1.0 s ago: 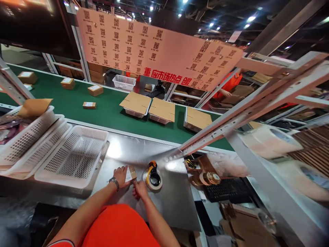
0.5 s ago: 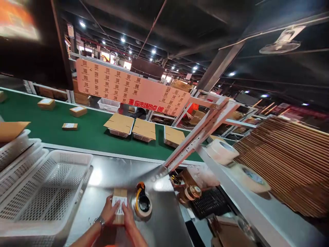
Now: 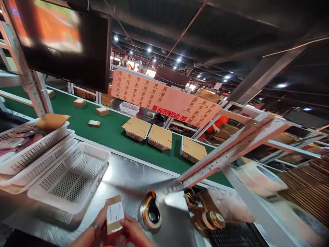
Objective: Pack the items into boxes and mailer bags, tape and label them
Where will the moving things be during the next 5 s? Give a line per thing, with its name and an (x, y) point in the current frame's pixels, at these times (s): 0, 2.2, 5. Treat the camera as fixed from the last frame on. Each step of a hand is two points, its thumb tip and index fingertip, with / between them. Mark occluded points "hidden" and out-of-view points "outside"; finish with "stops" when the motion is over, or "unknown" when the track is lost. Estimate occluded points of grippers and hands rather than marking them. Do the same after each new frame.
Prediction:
small cardboard box with white label: (115, 215) hidden (138, 143)
white perforated plastic basket: (135, 134) hidden (125, 131)
brown folding cardboard carton: (137, 127) hidden (127, 122)
left hand: (112, 197)/(112, 211) outside unknown

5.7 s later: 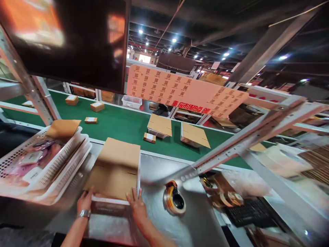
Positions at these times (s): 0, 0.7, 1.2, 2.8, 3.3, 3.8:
white perforated plastic basket: (114, 191) (107, 195) stops
brown folding cardboard carton: (115, 169) (98, 146) (177, 225) hidden hidden (156, 207)
left hand: (93, 186)/(91, 193) (78, 187)/(76, 197) (138, 214)/(140, 212) unknown
right hand: (137, 207)/(126, 193) (157, 204)/(156, 191) unknown

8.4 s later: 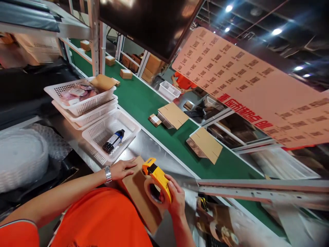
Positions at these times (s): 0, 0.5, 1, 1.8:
yellow tape dispenser with tape roll: (157, 184) (157, 186) (156, 189) (159, 193)
left hand: (135, 174)/(139, 165) (136, 168)/(140, 166) (150, 166)/(143, 175) (128, 151)/(126, 156)

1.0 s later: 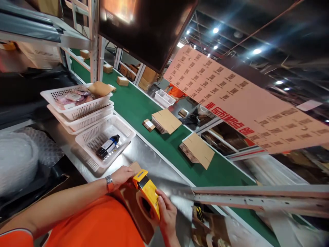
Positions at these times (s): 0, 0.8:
left hand: (141, 171)/(135, 180) (122, 155)/(119, 161)
right hand: (159, 196)/(154, 192) (154, 206)/(154, 192)

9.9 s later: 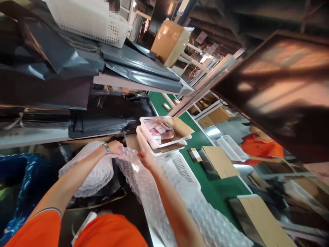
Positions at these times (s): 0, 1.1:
clear bubble wrap sheet: (157, 196) (144, 198)
left hand: (120, 151)/(120, 151) (115, 147)/(115, 149)

